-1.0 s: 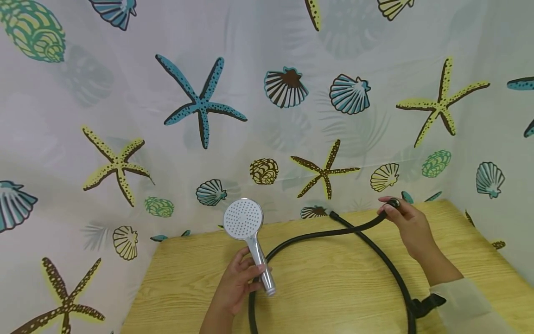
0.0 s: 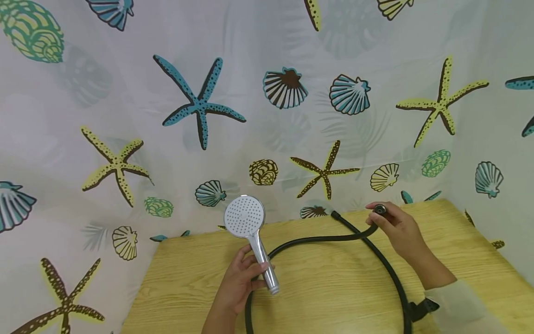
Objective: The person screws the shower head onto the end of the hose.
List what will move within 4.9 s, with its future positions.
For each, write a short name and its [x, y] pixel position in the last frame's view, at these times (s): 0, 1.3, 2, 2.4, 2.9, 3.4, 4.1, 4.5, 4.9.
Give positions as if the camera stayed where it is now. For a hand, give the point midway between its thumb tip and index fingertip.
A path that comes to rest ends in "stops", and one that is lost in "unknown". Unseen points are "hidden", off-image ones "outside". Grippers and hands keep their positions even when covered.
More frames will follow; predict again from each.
right hand: [346, 208] [331, 220] [324, 227] [322, 230] [319, 235] [314, 242] [309, 250] [306, 252] [303, 255]

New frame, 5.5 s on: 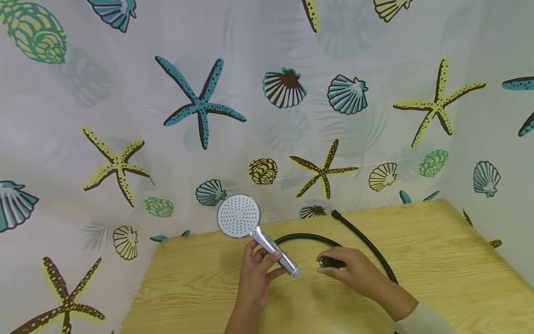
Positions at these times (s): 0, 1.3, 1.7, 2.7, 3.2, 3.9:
black shower hose: [285, 238] [281, 234] [281, 234] [276, 233] stops
right hand: [299, 256] [290, 258] [288, 260] [282, 264] stops

